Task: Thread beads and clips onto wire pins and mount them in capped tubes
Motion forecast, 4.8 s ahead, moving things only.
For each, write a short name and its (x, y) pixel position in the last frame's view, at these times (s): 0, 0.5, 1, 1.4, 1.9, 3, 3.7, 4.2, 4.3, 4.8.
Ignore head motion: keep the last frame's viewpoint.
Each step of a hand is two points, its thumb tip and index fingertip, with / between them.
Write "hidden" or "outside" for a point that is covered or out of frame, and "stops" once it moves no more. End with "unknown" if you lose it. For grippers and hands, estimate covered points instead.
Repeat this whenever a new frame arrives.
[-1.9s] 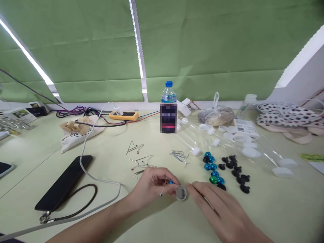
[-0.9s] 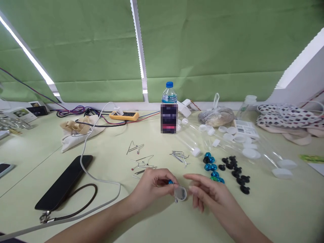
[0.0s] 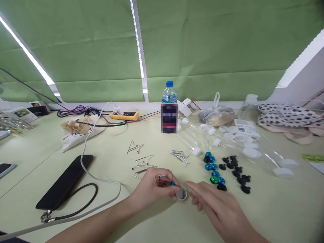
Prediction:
blue bead piece with wire pin: (172, 184) (173, 184) (173, 185) (172, 182) (171, 178) (175, 184) (164, 164) (157, 158) (157, 158) (160, 160)
small metal hex key: (182, 187) (181, 187) (182, 189) (182, 186) (180, 182) (183, 189) (189, 176) (186, 181) (186, 180) (186, 178)
left hand: (183, 190)/(179, 189) (184, 191)/(180, 189) (183, 190)/(180, 190) (182, 188)/(179, 188) (179, 185)/(178, 186) (180, 196)/(179, 187) (166, 163)/(170, 161) (159, 154)/(159, 155) (158, 153)/(157, 155) (161, 156)/(167, 156)
right hand: (200, 194)/(184, 187) (192, 191)/(182, 195) (192, 187)/(187, 198) (197, 193)/(185, 194) (196, 193)/(184, 187) (203, 197)/(189, 189) (207, 180)/(196, 177) (204, 182)/(195, 184) (203, 181)/(196, 185) (199, 180)/(193, 182)

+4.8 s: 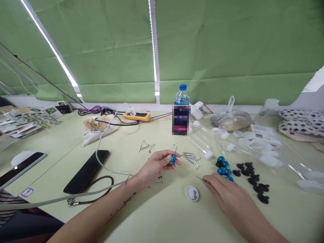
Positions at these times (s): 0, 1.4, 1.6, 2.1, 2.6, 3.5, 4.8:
blue bead piece with wire pin: (173, 160) (186, 174) (188, 177) (191, 182) (193, 187) (195, 190) (196, 189)
small metal hex key: (199, 178) (212, 181) stops
black thumb screw: hidden hidden hidden (208, 183) (207, 191) (202, 192) (207, 195)
left hand: (175, 155)/(180, 157) (187, 175)/(184, 171) (190, 180)/(188, 173) (190, 181)/(190, 178) (193, 186)/(191, 182) (192, 187)/(192, 184) (196, 191)/(194, 185)
right hand: (211, 184)/(205, 185) (220, 171)/(222, 178) (208, 183)/(203, 193) (214, 187)/(205, 183) (212, 194)/(206, 189) (215, 203)/(205, 199) (215, 192)/(204, 192)

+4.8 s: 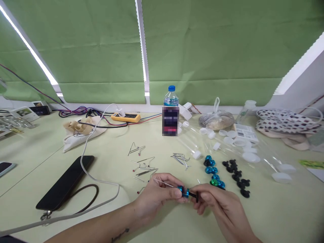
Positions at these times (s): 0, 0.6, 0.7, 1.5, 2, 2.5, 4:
blue bead piece with wire pin: (183, 192) (181, 189) (181, 188) (179, 185) (181, 188) (180, 185) (177, 180)
black thumb screw: (194, 196) (192, 192) (192, 192) (189, 189) (191, 191) (189, 188) (186, 183)
left hand: (184, 194)/(182, 187) (182, 190)/(180, 185) (181, 189)/(179, 184) (180, 186)/(178, 181) (181, 188)/(179, 183) (179, 186)/(177, 181) (177, 181)/(176, 177)
right hand: (202, 192)/(192, 193) (196, 196)/(194, 197) (197, 195)/(193, 197) (200, 200)/(191, 183) (196, 196)/(190, 189) (194, 197)/(188, 183) (212, 211)/(192, 180)

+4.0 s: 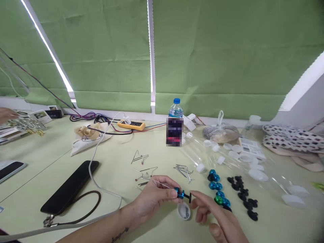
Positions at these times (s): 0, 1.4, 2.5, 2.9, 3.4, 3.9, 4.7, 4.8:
right hand: (216, 230)/(195, 194) (209, 224)/(191, 195) (208, 226)/(192, 198) (206, 225)/(191, 196) (207, 224)/(191, 195) (206, 224)/(191, 197) (207, 222)/(193, 195) (207, 221)/(193, 195)

